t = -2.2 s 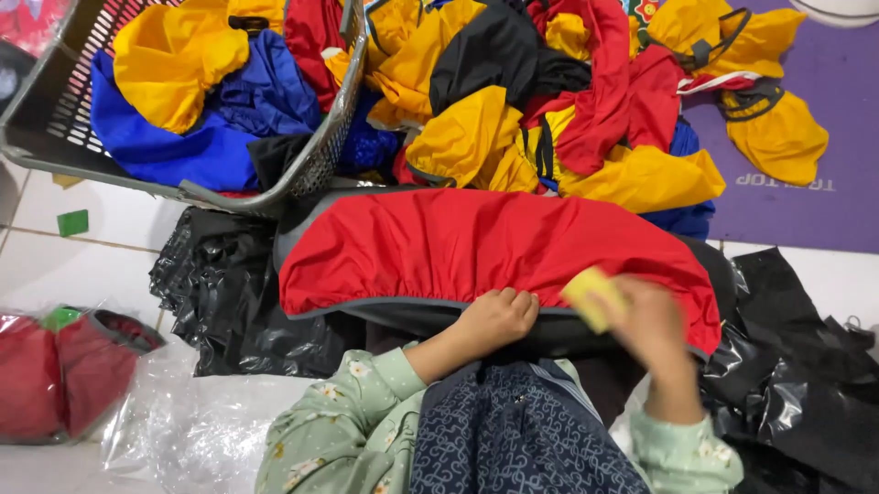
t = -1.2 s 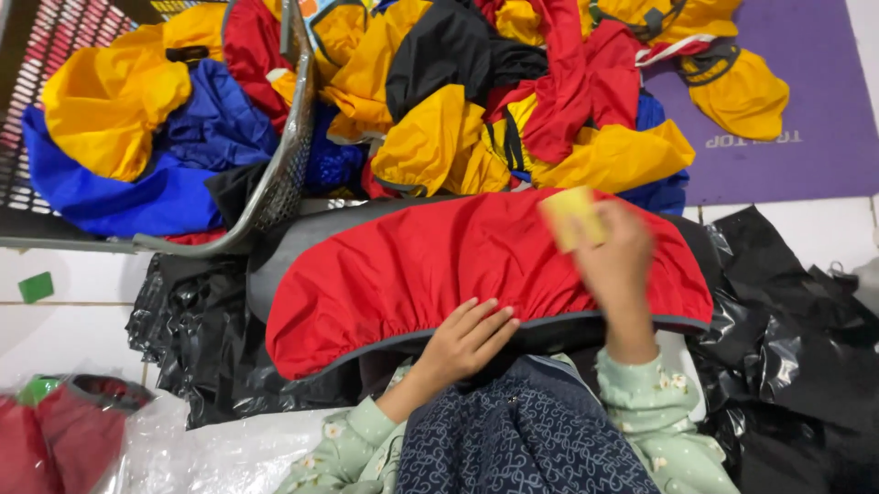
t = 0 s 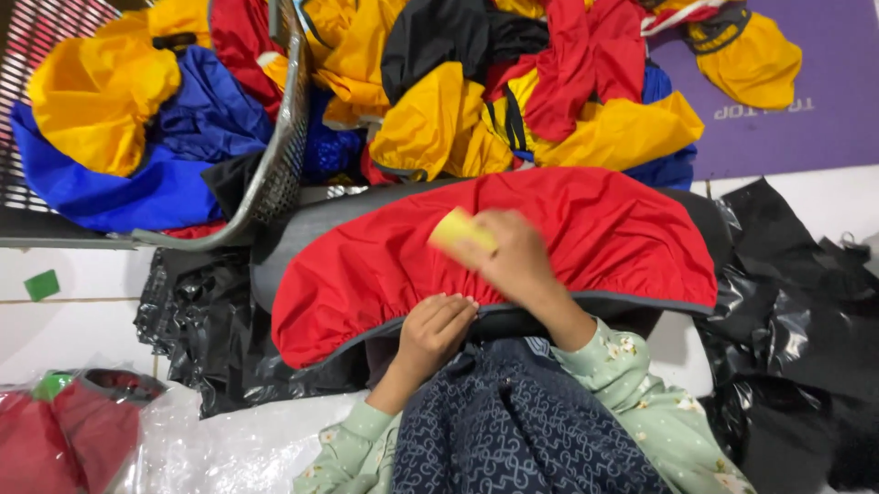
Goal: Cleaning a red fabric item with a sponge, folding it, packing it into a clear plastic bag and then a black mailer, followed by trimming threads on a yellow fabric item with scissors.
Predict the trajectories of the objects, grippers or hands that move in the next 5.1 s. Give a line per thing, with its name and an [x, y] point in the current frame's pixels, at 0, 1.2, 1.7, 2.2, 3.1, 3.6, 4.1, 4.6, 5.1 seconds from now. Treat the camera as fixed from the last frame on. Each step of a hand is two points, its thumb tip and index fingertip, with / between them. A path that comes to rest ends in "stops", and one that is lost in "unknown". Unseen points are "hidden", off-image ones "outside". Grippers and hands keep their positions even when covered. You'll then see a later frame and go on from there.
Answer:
red fabric cover with grey trim: [488, 247] [498, 238] [513, 231] [496, 231] [507, 238] [502, 244] [481, 248] [465, 255] [460, 254]
yellow sponge: [461, 236] [363, 191] [367, 207] [486, 283] [574, 296] [683, 304] [604, 316] [597, 263] [530, 286]
left hand: [475, 312]/[477, 307] [475, 311]/[475, 308] [475, 312]/[473, 309] [475, 315]/[475, 310] [529, 323]/[524, 307] [568, 315]/[575, 291] [596, 348]/[608, 321] [550, 332]/[556, 298] [555, 333]/[563, 307]
right hand: [455, 243]/[474, 223] [362, 207]/[373, 186] [366, 221]/[376, 198] [487, 294]/[490, 269] [565, 300]/[585, 286] [684, 306]/[701, 306] [599, 326]/[627, 309] [600, 266]/[602, 254] [531, 286]/[536, 272]

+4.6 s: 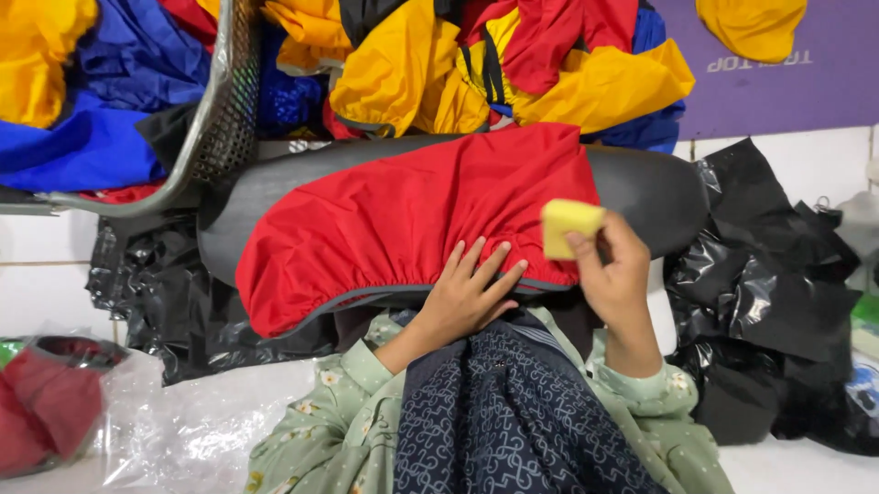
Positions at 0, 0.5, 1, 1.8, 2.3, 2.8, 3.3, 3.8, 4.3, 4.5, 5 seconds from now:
red fabric cover with grey trim: [433, 217] [430, 215] [428, 215] [429, 212] [427, 217] [449, 209] [459, 210] [479, 189] [467, 194] [470, 203] [443, 205]
yellow sponge: [571, 228] [501, 251] [603, 180] [498, 220] [496, 219] [497, 219] [478, 201] [396, 237] [553, 200] [664, 222] [501, 264]
left hand: [520, 299]/[527, 264] [526, 297]/[536, 272] [523, 270]/[540, 247] [460, 296]/[469, 266] [290, 311]/[291, 294] [375, 265]/[363, 260] [497, 283]/[490, 235] [479, 286]/[475, 252] [491, 278]/[486, 234] [490, 280]/[481, 235] [515, 279]/[515, 258]
right hand: [574, 231]/[578, 218] [502, 251]/[509, 236] [603, 184]/[628, 185] [495, 223]/[514, 217] [491, 221]/[512, 218] [494, 221]/[513, 215] [488, 205]/[500, 190] [399, 234]/[392, 215] [568, 212]/[589, 209] [679, 223]/[683, 231] [504, 266]/[522, 258]

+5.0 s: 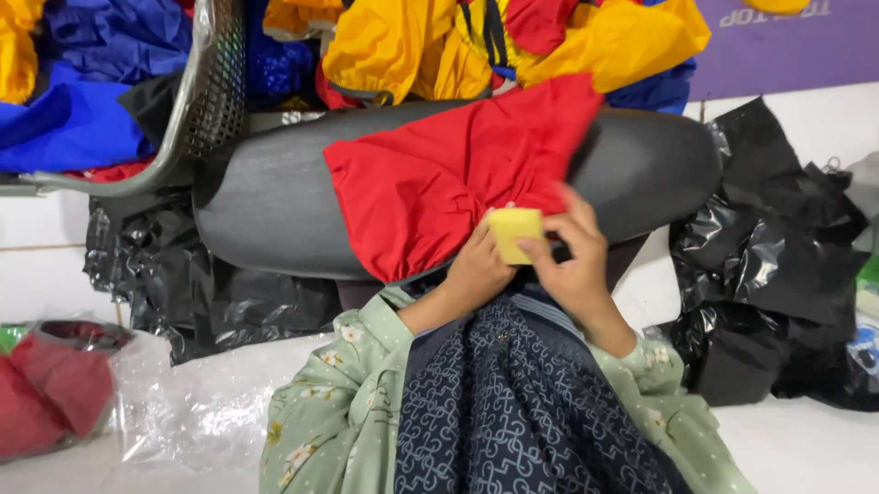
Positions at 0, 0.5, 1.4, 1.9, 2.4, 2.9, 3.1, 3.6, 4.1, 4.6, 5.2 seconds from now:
red fabric cover with grey trim: [453, 176] [422, 188] [435, 192] [389, 180] [443, 195] [487, 215] [473, 214] [501, 189] [506, 191] [515, 192] [513, 188]
yellow sponge: [516, 235] [511, 217] [497, 190] [513, 175] [494, 146] [548, 137] [516, 177] [639, 150] [581, 141] [549, 89] [471, 126]
left hand: [528, 250]/[528, 229] [520, 281]/[538, 277] [476, 271]/[477, 258] [319, 227]/[299, 201] [404, 234]/[389, 201] [435, 233]/[391, 188] [441, 241]/[398, 216] [464, 261]/[458, 265] [517, 274]/[508, 276] [523, 278]/[508, 281] [520, 265]/[505, 272]
right hand: [519, 236]/[537, 228] [524, 204]/[498, 210] [504, 191]/[508, 171] [518, 174]/[533, 172] [495, 145]/[509, 135] [549, 136]/[561, 117] [531, 172]/[542, 160] [653, 148]/[674, 138] [585, 133]/[601, 120] [556, 81]/[569, 57] [477, 120]/[469, 105]

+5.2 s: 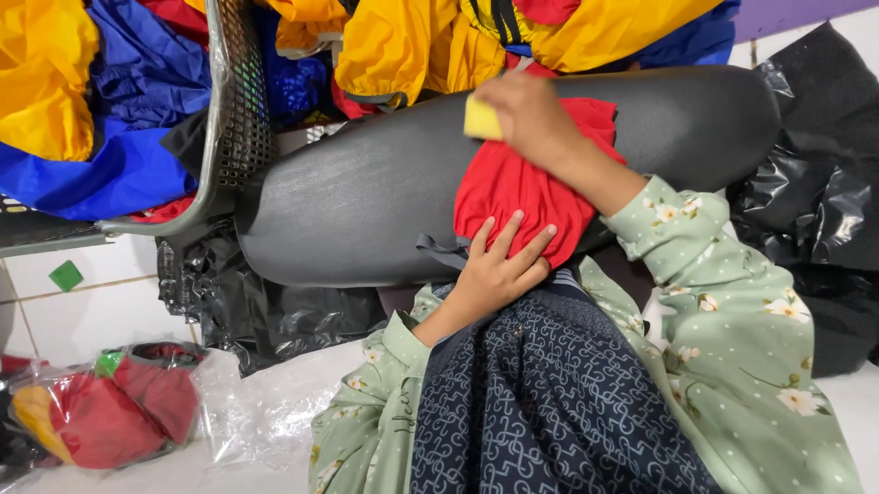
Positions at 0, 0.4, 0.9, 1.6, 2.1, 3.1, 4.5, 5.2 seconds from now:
red fabric cover with grey trim: [533, 178] [553, 166] [516, 179] [540, 178] [515, 190] [519, 199] [508, 199] [524, 222]
yellow sponge: [485, 117] [469, 213] [513, 146] [646, 133] [640, 143] stops
clear plastic bag: hidden hidden hidden hidden hidden hidden [220, 370] [357, 196]
left hand: [549, 257]/[534, 266] [545, 261]/[541, 261] [542, 246]/[535, 255] [508, 242]/[522, 239] [503, 255]/[503, 209] [471, 200]/[458, 162] [178, 372]/[169, 361] [396, 159]/[377, 119]
right hand: [488, 111]/[477, 97] [477, 193]/[466, 187] [497, 164]/[523, 113] [641, 150]/[652, 123] [550, 245]/[543, 226] [477, 215]/[482, 141] [476, 197]/[497, 162] [529, 215]/[534, 164]

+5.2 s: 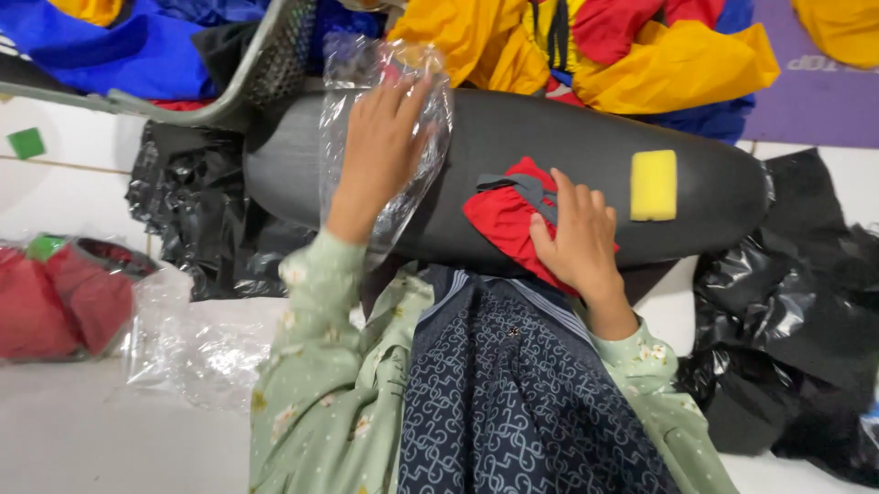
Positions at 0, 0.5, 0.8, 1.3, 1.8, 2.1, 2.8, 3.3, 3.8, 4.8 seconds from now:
red fabric cover with grey trim: [529, 222] [567, 215] [533, 181] [538, 169] [596, 168] [654, 261] [486, 246] [480, 234] [483, 216] [473, 200]
clear plastic bag: [385, 144] [425, 159] [426, 154] [424, 149] [429, 152] [447, 147] [444, 139] [441, 147] stops
left hand: [431, 123]/[431, 76] [488, 157]/[474, 127] [471, 161]/[482, 133] [409, 212]/[407, 189] [416, 181]/[411, 197] [470, 188]/[436, 202] [431, 214]/[430, 196] [422, 239]/[420, 248] [420, 237]/[420, 232] [433, 246]/[427, 258]
right hand: [536, 216]/[554, 172] [588, 208]/[582, 186] [554, 172]/[506, 173] [566, 166]/[522, 162] [608, 196]/[600, 156] [654, 264]/[662, 249] [494, 263]/[490, 249] [468, 245]/[464, 238] [461, 216]/[473, 217] [469, 238]/[454, 220]

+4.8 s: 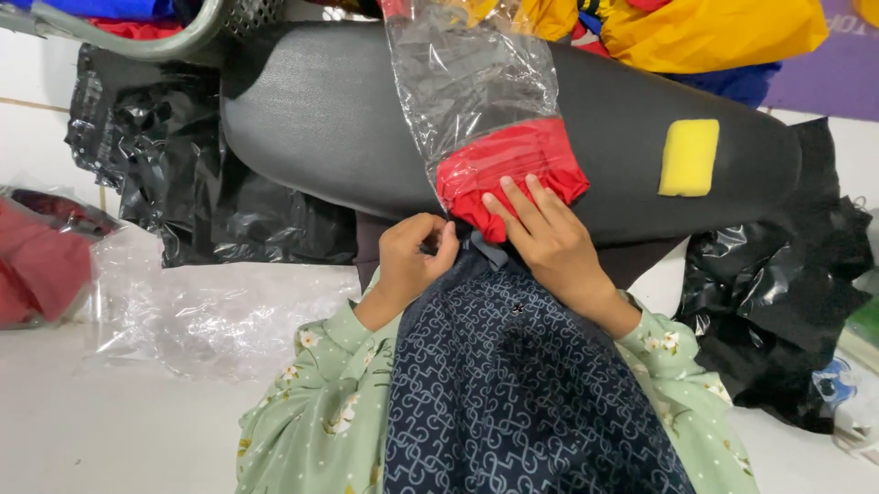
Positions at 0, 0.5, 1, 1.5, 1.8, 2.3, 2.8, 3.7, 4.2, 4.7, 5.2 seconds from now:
red fabric cover with grey trim: [508, 176] [495, 152] [488, 139] [486, 129] [474, 118] [475, 105] [476, 101] [491, 129] [494, 99] [482, 80] [501, 73]
clear plastic bag: [478, 107] [473, 107] [476, 115] [475, 100] [468, 93] [468, 85] [470, 83] [488, 120] [497, 127] [493, 127] [507, 127]
left hand: [455, 224]/[449, 238] [456, 231]/[451, 241] [450, 223]/[452, 230] [504, 234]/[488, 216] [488, 219]/[476, 213] [506, 203]/[507, 184] [536, 159]/[525, 137] [540, 205]/[543, 209] [538, 221]/[542, 221] [550, 242]/[557, 247] [521, 114]/[512, 37]
right hand: [502, 219]/[485, 198] [474, 200]/[450, 178] [487, 206]/[476, 188] [511, 206]/[486, 185] [490, 188]/[476, 175] [487, 196]/[477, 171] [478, 216]/[487, 211] [507, 213]/[500, 195] [488, 232]/[484, 203] [496, 156]/[497, 127] [474, 255]/[478, 181]

